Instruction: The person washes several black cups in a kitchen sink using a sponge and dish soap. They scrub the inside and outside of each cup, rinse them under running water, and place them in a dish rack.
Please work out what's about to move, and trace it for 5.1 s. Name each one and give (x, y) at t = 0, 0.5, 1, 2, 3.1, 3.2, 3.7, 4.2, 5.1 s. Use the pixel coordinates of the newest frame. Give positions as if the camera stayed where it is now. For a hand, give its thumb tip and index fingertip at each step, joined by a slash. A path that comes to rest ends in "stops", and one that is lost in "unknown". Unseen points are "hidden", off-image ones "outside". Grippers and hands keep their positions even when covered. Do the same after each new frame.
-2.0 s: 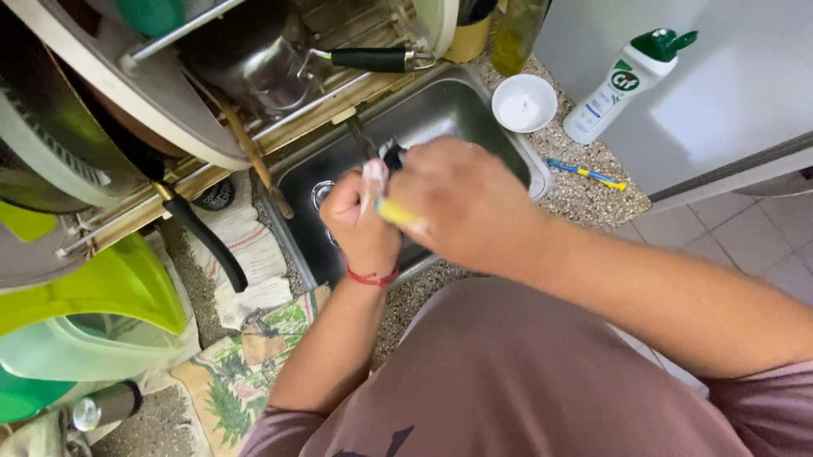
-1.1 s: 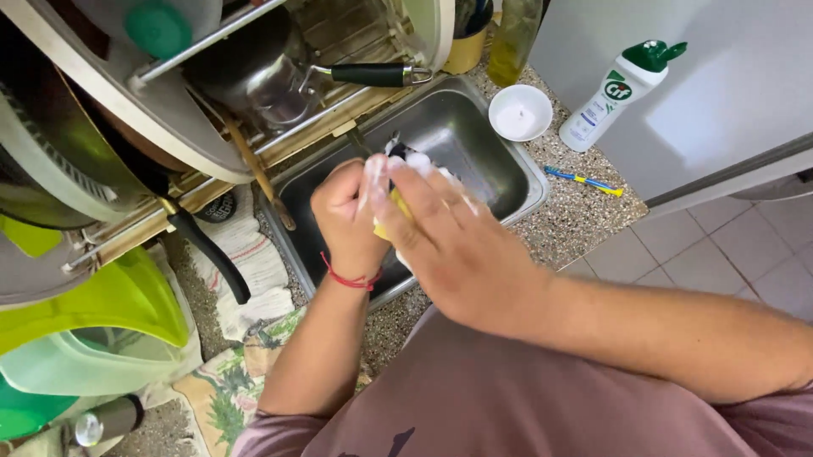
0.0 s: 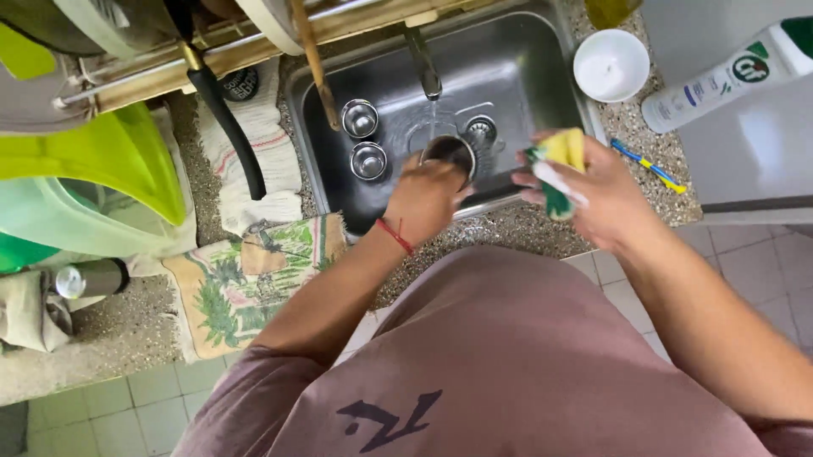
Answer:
yellow and green sponge: (556, 170) (660, 206) (682, 222) (434, 145) hidden hidden (476, 123) (502, 81) (507, 68)
black cup with white lettering and steel rim: (447, 160) (407, 117) (405, 106) stops
black cup with white lettering and steel rim: (238, 84) (238, 84) (238, 84) (351, 184) (517, 157) (511, 156) (496, 137) (481, 119) (466, 60)
left hand: (462, 186)/(454, 188) (405, 135)/(412, 144) (344, 112)/(328, 84) (349, 196)/(333, 169) (509, 144)/(473, 142) (495, 128)/(466, 147) (464, 66)/(456, 107) (456, 37)/(449, 96) (424, 20)/(427, 66)
right hand: (537, 164)/(533, 142) (651, 186)/(645, 167) (687, 194)/(675, 183) (434, 107)/(438, 95) (516, 112)/(479, 122) (509, 117)/(480, 112) (477, 146)/(484, 79) (504, 101)/(509, 67) (494, 93)/(490, 45)

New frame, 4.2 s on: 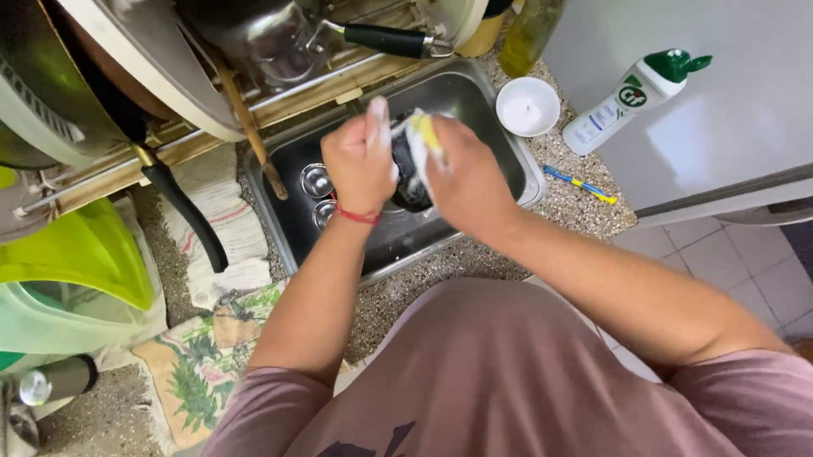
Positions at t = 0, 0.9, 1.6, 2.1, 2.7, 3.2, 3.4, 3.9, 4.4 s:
yellow and green sponge: (426, 136) (423, 126) (455, 144) (409, 163) (388, 173) (433, 122) (381, 172) (437, 135) (496, 120)
black cup with white lettering and steel rim: (408, 171) (388, 127) (418, 134) hidden hidden (419, 172) (418, 170) (417, 167) (449, 156)
left hand: (380, 106)/(385, 154) (352, 96)/(363, 131) (366, 106)/(377, 139) (380, 132)/(383, 171) (365, 109)/(376, 157) (356, 111)/(372, 158) (366, 109)/(375, 156) (339, 123)/(361, 155) (448, 179)/(444, 175)
right hand: (430, 152)/(429, 123) (417, 148)/(404, 111) (455, 114)/(434, 103) (404, 179)/(392, 128) (411, 183)/(394, 137) (425, 156)/(421, 123) (399, 179)/(381, 132) (448, 169)/(429, 154) (477, 137)/(468, 130)

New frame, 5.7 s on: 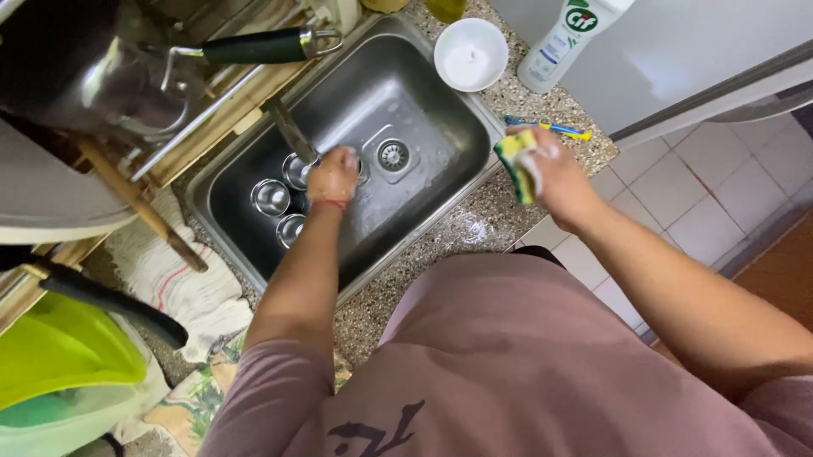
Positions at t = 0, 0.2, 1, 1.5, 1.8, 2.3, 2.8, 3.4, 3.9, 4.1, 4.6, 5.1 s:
yellow and green sponge: (518, 165) (497, 171) (380, 150) hidden hidden hidden hidden hidden hidden hidden hidden hidden
black cup with white lettering and steel rim: (349, 169) (348, 168) (348, 168) (348, 168) (348, 168) (348, 168) (348, 168) (354, 169) (353, 176) (362, 171) (359, 151) (356, 157)
left hand: (351, 153)/(348, 159) (324, 129)/(328, 127) (353, 217)/(360, 225) (360, 246)/(366, 253) (353, 243)/(355, 251) (313, 199)/(312, 186) (307, 129)/(321, 130) (343, 168)/(323, 133) (330, 150)/(322, 125) (330, 153)/(322, 133) (342, 142)/(349, 133) (359, 143)/(349, 137)
right hand: (519, 157)/(509, 135) (494, 173)/(489, 140) (376, 131)/(393, 129) unknown

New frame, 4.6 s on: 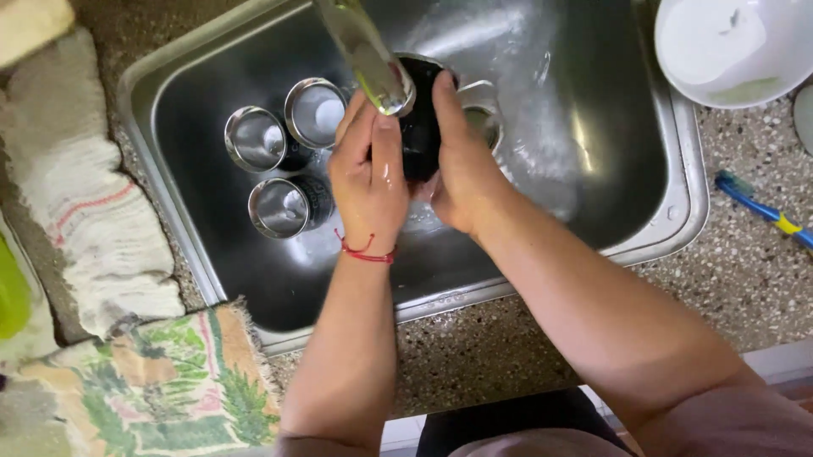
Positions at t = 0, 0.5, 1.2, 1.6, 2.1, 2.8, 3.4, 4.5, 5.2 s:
black cup with white lettering and steel rim: (414, 117) (405, 121) (428, 115) (433, 91) (414, 114) (403, 129) (419, 125) (434, 92) (435, 104)
left hand: (381, 116)/(404, 98) (414, 130)/(401, 103) (386, 123)/(369, 67) (441, 181)/(359, 68) (448, 160)/(339, 56) (365, 106)/(358, 75) (366, 119)/(359, 71) (431, 143)/(413, 126) (418, 129)/(411, 124)
right hand: (444, 74)/(402, 96) (447, 81)/(417, 105) (414, 133)/(394, 74) (428, 133)/(436, 49) (438, 56)/(416, 80) (431, 83)/(414, 101) (445, 58)/(412, 71) (443, 60)/(468, 68) (431, 51)/(433, 41)

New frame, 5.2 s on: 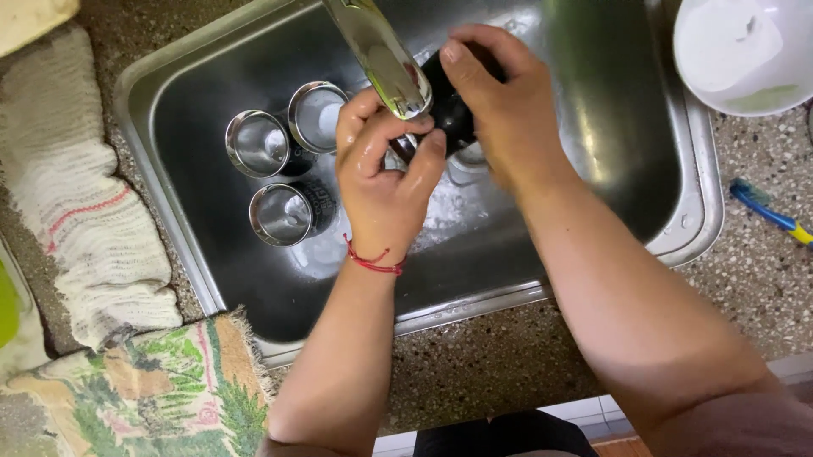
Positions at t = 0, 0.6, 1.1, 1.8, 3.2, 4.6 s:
black cup with white lettering and steel rim: (320, 117) (320, 117) (320, 117) (320, 117) (320, 117) (442, 130)
black cup with white lettering and steel rim: (445, 104) (449, 100) (396, 103) (421, 113) (349, 209) (85, 76)
left hand: (434, 129)/(428, 124) (461, 149)/(401, 71) (419, 122)/(378, 80) (433, 121)/(403, 96) (368, 238)/(302, 150) (432, 165)/(412, 67)
right hand: (449, 47)/(450, 38) (481, 32)/(470, 32) (450, 57)/(417, 102) (398, 118)/(424, 50) (442, 126)/(439, 147) (484, 67)/(455, 92)

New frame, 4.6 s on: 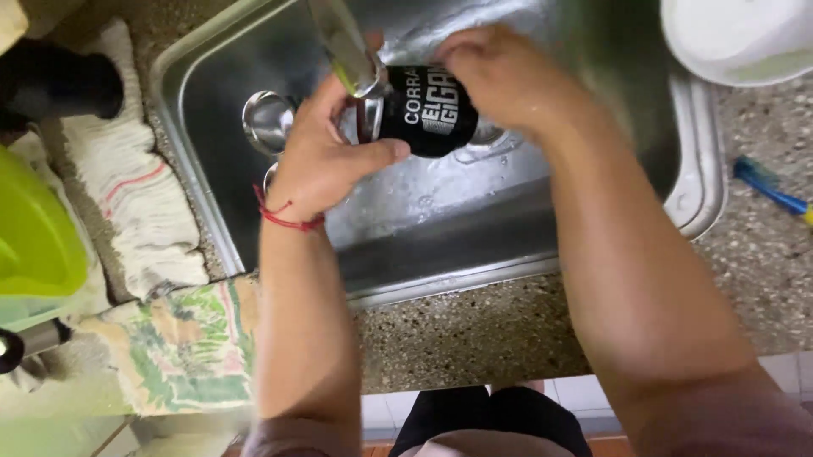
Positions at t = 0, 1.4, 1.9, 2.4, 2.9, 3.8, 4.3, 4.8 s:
black cup with white lettering and steel rim: (419, 110) (433, 97) (403, 120) (391, 110) (405, 86) (400, 93) (406, 82) (408, 88)
left hand: (404, 145)/(382, 51) (384, 106)/(390, 48) (396, 91)/(391, 60) (336, 78)/(332, 44) (354, 75)/(365, 33) (348, 88)/(376, 45) (415, 125)/(400, 58) (381, 82)/(384, 58)
right hand: (455, 47)/(434, 73) (439, 54)/(426, 52) (415, 45)/(399, 67) (389, 47)/(385, 116) (424, 37)/(399, 38) (399, 45)/(393, 31) (434, 21)/(438, 69) (421, 36)/(401, 33)

